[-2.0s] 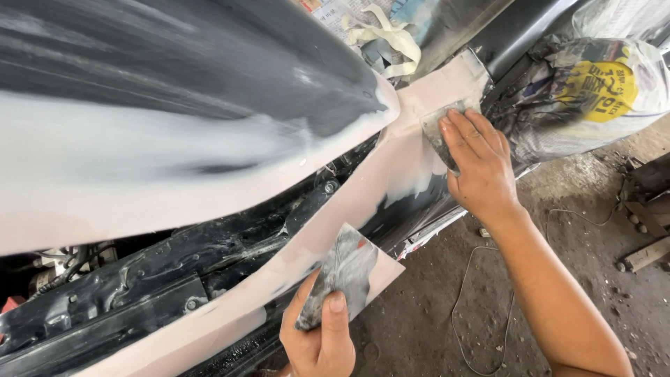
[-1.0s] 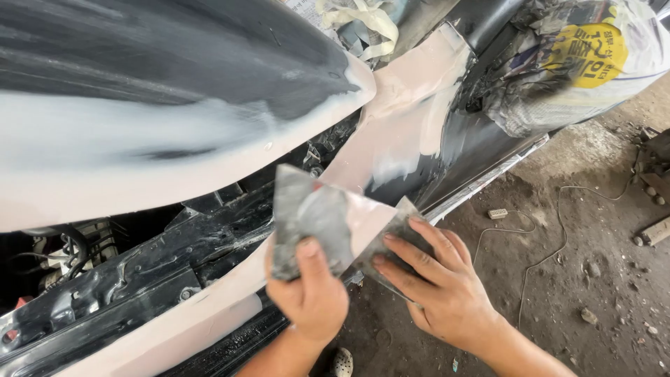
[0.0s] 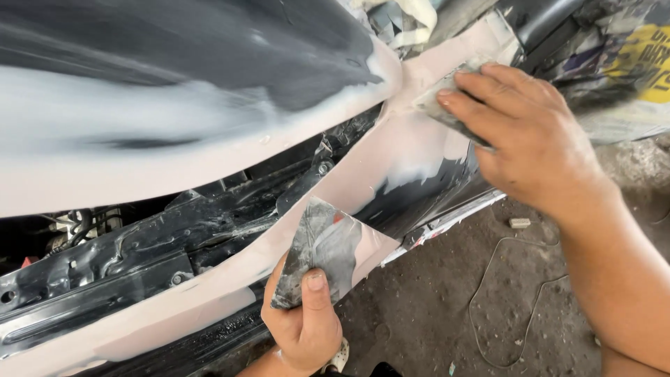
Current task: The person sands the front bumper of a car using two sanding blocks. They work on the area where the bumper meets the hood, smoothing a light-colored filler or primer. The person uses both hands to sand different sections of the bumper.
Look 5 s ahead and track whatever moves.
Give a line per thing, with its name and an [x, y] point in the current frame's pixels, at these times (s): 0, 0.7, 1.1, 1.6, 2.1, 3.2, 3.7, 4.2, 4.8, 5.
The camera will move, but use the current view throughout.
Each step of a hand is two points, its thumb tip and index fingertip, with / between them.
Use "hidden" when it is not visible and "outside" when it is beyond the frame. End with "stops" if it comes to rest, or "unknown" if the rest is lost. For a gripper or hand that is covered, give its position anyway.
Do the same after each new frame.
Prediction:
large metal putty spreader with red spot: [330, 248] [329, 250] [322, 251] [322, 252] [324, 250] [327, 257] [331, 255] [336, 259] [342, 259] [371, 233]
small gray metal putty spreader: [459, 102] [422, 88] [428, 68] [420, 113] [413, 84] [423, 119] [413, 120] [419, 112] [453, 136] [427, 247]
left hand: [315, 275]/[310, 242] [308, 275]/[303, 245] [303, 277]/[298, 245] [306, 277]/[307, 248] [306, 276]/[305, 246] [311, 278]/[312, 250] [314, 276]/[316, 249] [319, 280]/[319, 251] [329, 278]/[329, 249] [348, 241]/[350, 221]
right hand: [481, 134]/[447, 95] [443, 123]/[424, 77] [446, 103]/[424, 61] [438, 141]/[415, 100] [430, 111]/[404, 69] [427, 153]/[418, 110] [419, 155]/[412, 109] [425, 149]/[417, 102] [465, 169]/[457, 120] [452, 265]/[443, 230]

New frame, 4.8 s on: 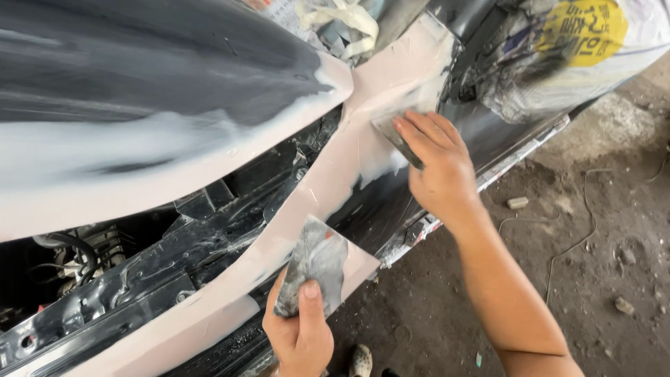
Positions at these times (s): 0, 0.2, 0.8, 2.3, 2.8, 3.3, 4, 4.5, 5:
large metal putty spreader with red spot: [322, 265] [346, 235] [359, 221] [369, 210] [374, 200] [400, 184] [371, 200] [359, 206] [366, 207]
small gray metal putty spreader: [404, 133] [394, 238] [408, 243] [439, 80] [461, 104] [457, 182] [437, 190] [434, 86] [437, 93]
left hand: [312, 284]/[311, 258] [323, 247]/[326, 228] [348, 238]/[346, 206] [362, 219]/[350, 202] [366, 210]/[357, 190] [384, 183]/[383, 171] [368, 206]/[361, 186] [347, 212]/[336, 194] [356, 211]/[346, 195]
right hand: [423, 161]/[403, 119] [422, 252]/[402, 219] [414, 276]/[398, 250] [448, 101]/[435, 76] [459, 133]/[457, 102] [466, 228]/[450, 190] [441, 219]/[434, 189] [427, 124]/[431, 86] [426, 126]/[432, 89]

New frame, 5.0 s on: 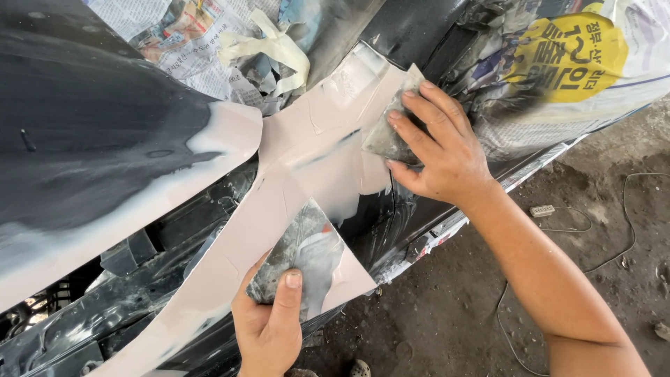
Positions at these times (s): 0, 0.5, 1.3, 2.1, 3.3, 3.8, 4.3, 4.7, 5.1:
large metal putty spreader with red spot: [310, 264] [322, 242] [365, 263] [325, 278] [285, 289] [291, 289] [289, 278] stops
small gray metal putty spreader: [401, 119] [384, 258] [397, 263] [426, 107] [385, 239] [385, 150] [377, 174] [393, 226] [410, 147]
left hand: [293, 273]/[290, 247] [303, 249]/[307, 231] [362, 281]/[356, 253] [296, 281]/[303, 260] [277, 310]/[275, 275] [272, 311]/[279, 289] [272, 299]/[282, 285] [270, 293]/[272, 265] [273, 294]/[273, 265]
right hand: [392, 159]/[392, 117] [404, 292]/[388, 249] [395, 316]/[385, 286] [415, 150]/[418, 115] [399, 279]/[385, 251] [398, 186]/[382, 148] [393, 214]/[372, 172] [411, 264]/[391, 218] [419, 186]/[409, 141]

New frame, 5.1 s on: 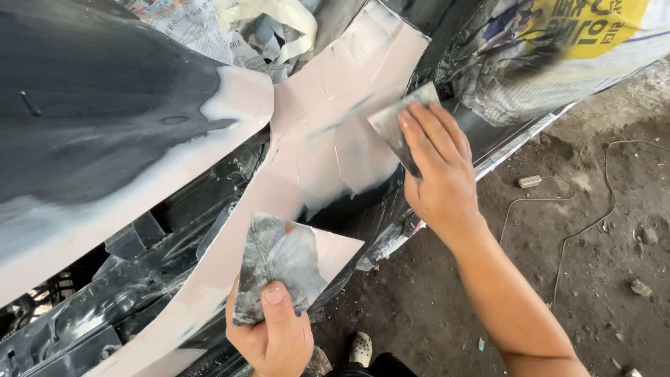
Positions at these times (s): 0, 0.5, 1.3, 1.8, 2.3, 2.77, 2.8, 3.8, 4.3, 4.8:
large metal putty spreader with red spot: [290, 264] [289, 257] [341, 249] [256, 279] [266, 273] [274, 270] [274, 268] [276, 263] [274, 261] [347, 254]
small gray metal putty spreader: [406, 124] [386, 138] [408, 248] [365, 244] [379, 142] [383, 127] [385, 132] [378, 122] [379, 180] [406, 276]
left hand: [270, 284]/[268, 255] [271, 281]/[267, 255] [312, 248]/[317, 230] [245, 307]/[241, 260] [237, 309]/[240, 267] [247, 302]/[250, 264] [246, 301]/[249, 264] [249, 298]/[252, 258] [248, 295]/[250, 260] [313, 262]/[319, 243]
right hand: [416, 165]/[406, 117] [395, 173]/[383, 130] [421, 279]/[403, 251] [395, 272]/[369, 239] [387, 177]/[383, 128] [396, 166]/[384, 113] [397, 167]/[384, 118] [392, 162]/[373, 112] [396, 218]/[373, 173] [426, 292]/[403, 267]

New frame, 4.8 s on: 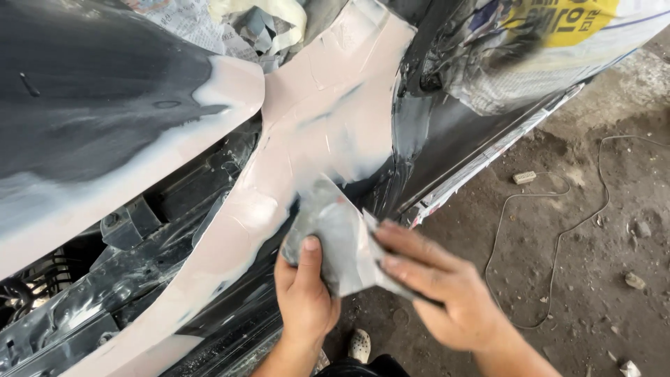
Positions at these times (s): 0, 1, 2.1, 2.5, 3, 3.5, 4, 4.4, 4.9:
large metal putty spreader with red spot: [335, 239] [320, 282] [279, 314] [272, 336] [269, 339] [279, 332] stops
small gray metal putty spreader: [389, 257] [379, 274] [420, 85] outside [334, 36] [293, 86] [360, 22] [353, 17] [351, 18]
left hand: [303, 246]/[309, 229] [292, 280]/[303, 256] [252, 340]/[261, 305] [250, 351]/[263, 320] [249, 355]/[263, 324] [260, 348]/[274, 322] [265, 346]/[279, 318] stops
right hand: [409, 273]/[386, 247] [403, 316]/[375, 282] [434, 109]/[424, 50] [355, 14]/outside [350, 80]/[338, 32] [319, 127]/[292, 78] [372, 64]/[362, 9] [366, 67]/[363, 11] [360, 71]/[353, 10]

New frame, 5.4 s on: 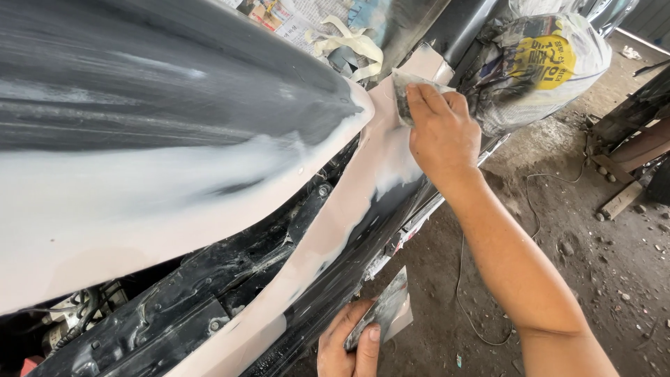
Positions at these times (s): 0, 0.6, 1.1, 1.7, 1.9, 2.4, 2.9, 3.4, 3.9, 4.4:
large metal putty spreader with red spot: [383, 310] [389, 312] [390, 313] [389, 314] [390, 315] [358, 269] [361, 277] stops
small gray metal putty spreader: [416, 94] [409, 134] [451, 71] [420, 116] [415, 130] [433, 283] [480, 132] [458, 103] [433, 133] [421, 160]
left hand: [375, 324]/[371, 303] [379, 325]/[375, 304] [379, 326]/[374, 307] [380, 325]/[374, 307] [381, 325]/[375, 307] [341, 282]/[340, 262] [336, 283]/[329, 259] [340, 285]/[333, 263] stops
right hand: [422, 124]/[413, 87] [424, 159]/[410, 125] [452, 105]/[453, 64] [425, 148]/[417, 108] [420, 161]/[411, 121] [453, 297]/[438, 271] [474, 149]/[478, 123] [455, 124]/[455, 92] [431, 157]/[429, 125] [425, 185]/[417, 156]

